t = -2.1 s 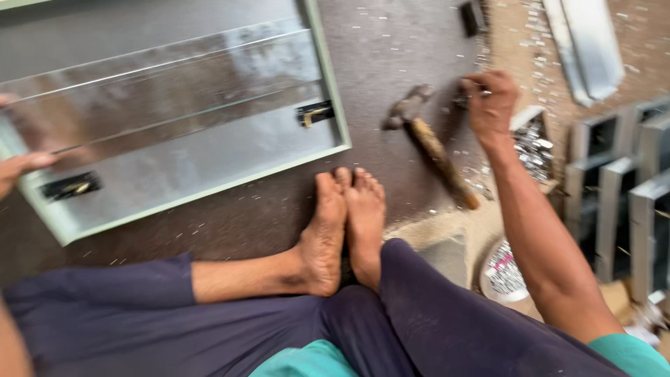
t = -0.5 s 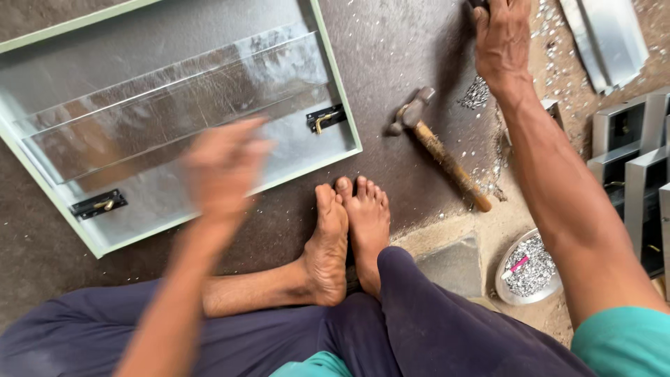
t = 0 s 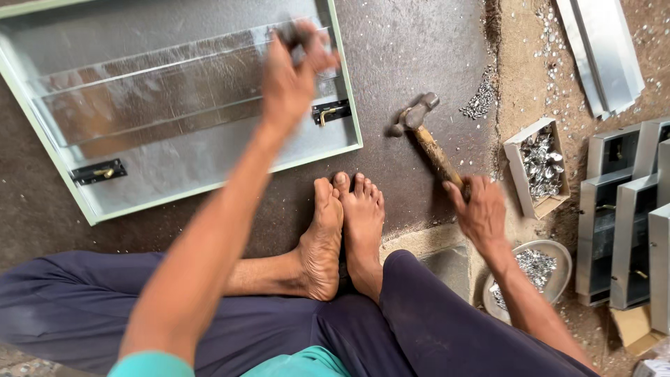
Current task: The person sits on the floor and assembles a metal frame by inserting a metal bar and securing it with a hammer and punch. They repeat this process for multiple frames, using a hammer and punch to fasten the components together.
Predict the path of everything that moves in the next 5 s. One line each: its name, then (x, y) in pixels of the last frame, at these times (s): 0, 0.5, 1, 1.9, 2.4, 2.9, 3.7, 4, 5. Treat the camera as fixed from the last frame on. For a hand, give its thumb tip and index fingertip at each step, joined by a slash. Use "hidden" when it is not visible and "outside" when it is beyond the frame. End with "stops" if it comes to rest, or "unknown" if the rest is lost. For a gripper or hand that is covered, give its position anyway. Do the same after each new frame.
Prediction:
green-edged metal tray with latches: (188, 94) (188, 94) (188, 94) (188, 94) (189, 88) (183, 90) (214, 79) (199, 67) (199, 67)
wooden-handled hammer: (434, 149) (392, 73) (604, 38) (426, 94) (426, 140) (426, 140) (426, 140) (447, 167) (425, 94)
short steel punch: (293, 38) outside (324, 19) outside (35, 128) (41, 153) (60, 151) (204, 65) (356, 52)
left hand: (319, 41)/(320, 38) outside (325, 30)/(322, 8) outside (93, 150)/(54, 107) (95, 166)/(48, 119) (89, 147)/(39, 110) (221, 76)/(219, 54) (356, 60)/(355, 42)
right hand: (444, 182)/(467, 177) (418, 149)/(412, 163) (545, 105)/(499, 115) (440, 156)/(440, 171) (466, 112)/(465, 107) (347, 49)/(354, 22) (392, 96)/(404, 73) (453, 197)/(468, 194) (440, 156)/(423, 168)

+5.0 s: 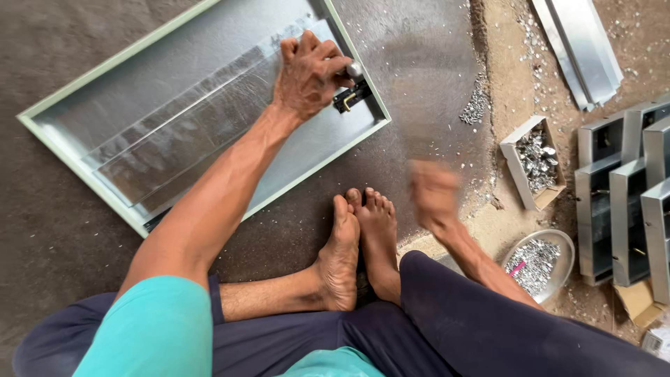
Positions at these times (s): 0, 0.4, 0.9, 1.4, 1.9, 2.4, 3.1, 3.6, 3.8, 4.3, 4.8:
green-edged metal tray with latches: (209, 113) (209, 113) (209, 113) (209, 113) (211, 84) (216, 82) (220, 82) (129, 109) (195, 102) (238, 101) (225, 83)
wooden-handled hammer: (429, 115) (584, 144) (442, 177) (453, 181) (453, 181) (453, 181) (453, 181) (453, 181) (453, 181) (453, 160) (338, 97)
short steel punch: (351, 71) (306, 25) (239, 187) (246, 149) (245, 149) (233, 133) (243, 139) (200, 109) (173, 90) (253, 139) (221, 126)
left hand: (352, 79)/(350, 63) (324, 33)/(309, 15) (251, 178)/(241, 170) (250, 154)/(245, 157) (283, 161)/(238, 150) (274, 156)/(232, 138) (275, 157)/(243, 147) (199, 102)/(155, 86) (245, 125)/(202, 112) (286, 148)/(262, 155) (243, 124)/(228, 122)
right hand: (444, 164)/(428, 175) (486, 132)/(461, 139) (463, 189)/(466, 181) (464, 115)/(469, 113) (451, 96)/(454, 88) (462, 95)/(468, 90) (480, 103)/(480, 102) (272, 79)/(269, 64) (306, 111)/(310, 72) (457, 192)/(462, 192) (365, 150)/(374, 162)

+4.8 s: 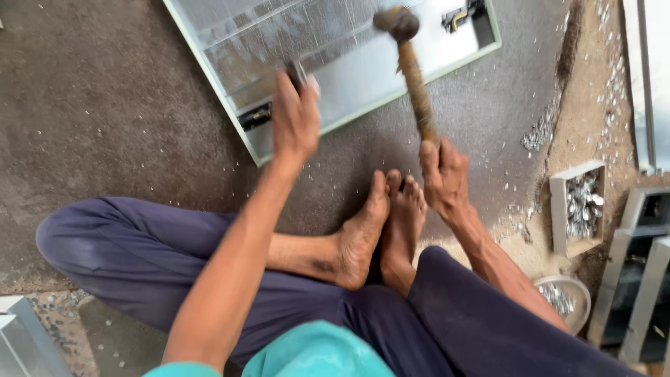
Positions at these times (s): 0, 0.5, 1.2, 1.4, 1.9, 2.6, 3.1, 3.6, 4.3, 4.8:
green-edged metal tray with latches: (325, 42) (325, 42) (325, 42) (325, 42) (325, 42) outside (268, 29) (248, 51) (223, 75) (252, 73)
wooden-handled hammer: (415, 82) (638, 125) outside (392, 98) (417, 115) (479, 180) stops
short steel punch: (296, 75) (359, 35) outside outside outside (310, 108) (340, 198) (292, 119) (271, 147) (280, 128)
left hand: (317, 79)/(304, 74) (366, 45)/(370, 19) outside outside outside outside (354, 215)/(333, 200) (320, 144)/(291, 126) (291, 171)/(271, 152) (309, 139)/(289, 129)
right hand: (424, 141)/(425, 157) (504, 145)/(476, 148) (534, 113)/(500, 126) (424, 141)/(428, 159) (433, 159)/(433, 161) (423, 69)/(419, 55) (354, 131)/(341, 110) (555, 91)/(559, 95) (379, 54)/(384, 60) (414, 88)/(424, 83)

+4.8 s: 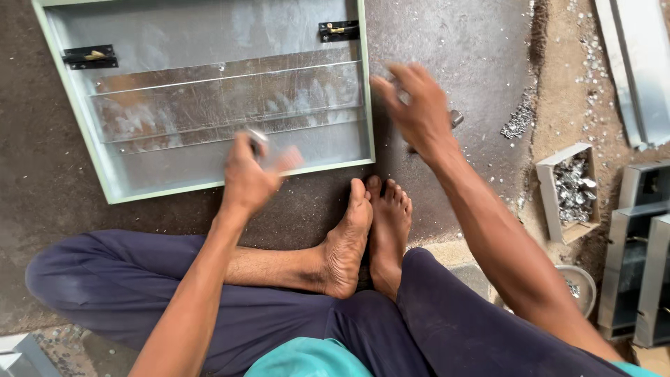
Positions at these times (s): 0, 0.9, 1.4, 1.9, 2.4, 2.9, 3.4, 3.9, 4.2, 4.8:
green-edged metal tray with latches: (220, 94) (210, 95) (210, 95) (210, 95) (224, 86) (211, 85) (242, 77) (235, 72) stops
wooden-handled hammer: (450, 128) (434, 51) (458, 40) (414, 130) (477, 158) (477, 158) (477, 158) (489, 105) (443, 130) outside
short steel punch: (256, 143) (342, 27) (344, 31) outside (339, 147) (339, 142) (366, 119) (381, 41) (376, 56) (344, 11)
left hand: (285, 151)/(266, 144) (352, 39)/(345, 22) (357, 40)/(348, 24) (317, 2)/outside (344, 158)/(334, 142) (345, 151)/(331, 138) (381, 135)/(364, 116) (382, 56)/(380, 35) (385, 64)/(384, 45) (361, 19)/(351, 9)
right hand: (383, 90)/(394, 83) (448, 138)/(440, 156) (461, 136)/(453, 150) (427, 177)/(427, 185) (526, 105)/(530, 101) (409, 84)/(411, 78) (464, 200)/(489, 186) (465, 188)/(458, 191) (455, 198)/(440, 209) (591, 186)/(545, 192)

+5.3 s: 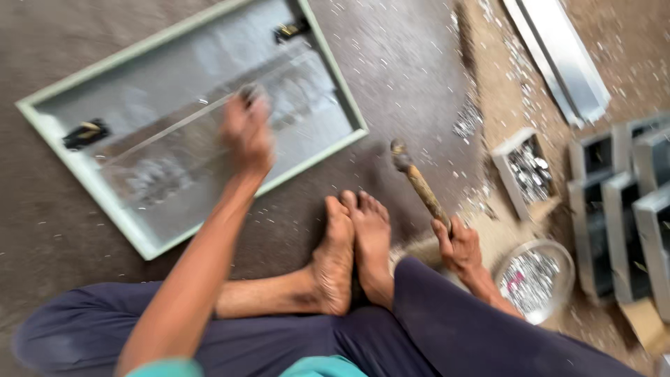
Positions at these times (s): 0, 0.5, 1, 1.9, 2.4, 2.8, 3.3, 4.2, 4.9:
green-edged metal tray with latches: (204, 117) (218, 94) (222, 102) (181, 115) (251, 121) (236, 101) stops
wooden-handled hammer: (422, 188) (426, 199) (426, 199) (426, 199) (424, 187) (334, 128) (505, 142) (431, 111) (397, 142)
short steel punch: (249, 96) (233, 161) (228, 154) (242, 151) (249, 150) (219, 147) (282, 93) hidden (211, 51)
left hand: (259, 102)/(257, 102) (240, 166)/(231, 163) (231, 160)/(230, 163) (215, 135)/(174, 128) (286, 159)/(255, 159) (241, 144)/(228, 148) (281, 104)/(285, 86) (201, 54)/(201, 50) (215, 56)/(212, 52)
right hand: (435, 225)/(442, 237) (467, 95)/(471, 92) (468, 92)/(470, 97) (286, 115)/(282, 100) (436, 215)/(450, 207) (372, 173)/(378, 182) (458, 181)/(434, 169) (385, 141)/(384, 159) (411, 182)/(410, 194)

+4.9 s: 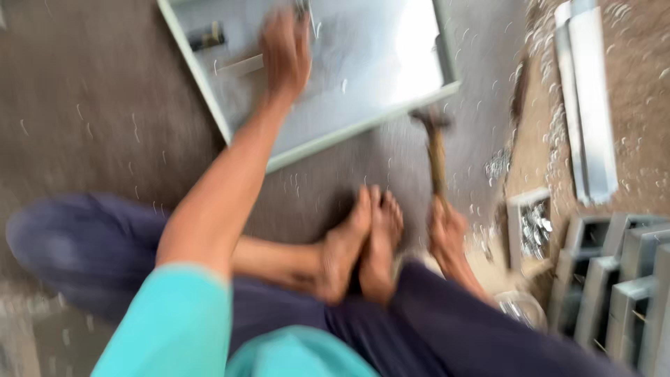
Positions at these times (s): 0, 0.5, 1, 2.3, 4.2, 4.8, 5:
green-edged metal tray with latches: (309, 58) (325, 54) (649, 224) hidden hidden hidden hidden
wooden-handled hammer: (437, 159) (443, 195) stops
short steel punch: (303, 13) (361, 160) stops
left hand: (310, 18)/(306, 13) (360, 141)/(346, 116) (565, 298)/(605, 281) (420, 277)/(431, 239) (264, 134)/(252, 113) (322, 141)/(318, 132) (324, 142)/(319, 133)
right hand: (434, 201)/(427, 212) (413, 143)/(413, 128) (624, 304)/(592, 276) (437, 176)/(368, 193) (417, 207)/(418, 200) unknown

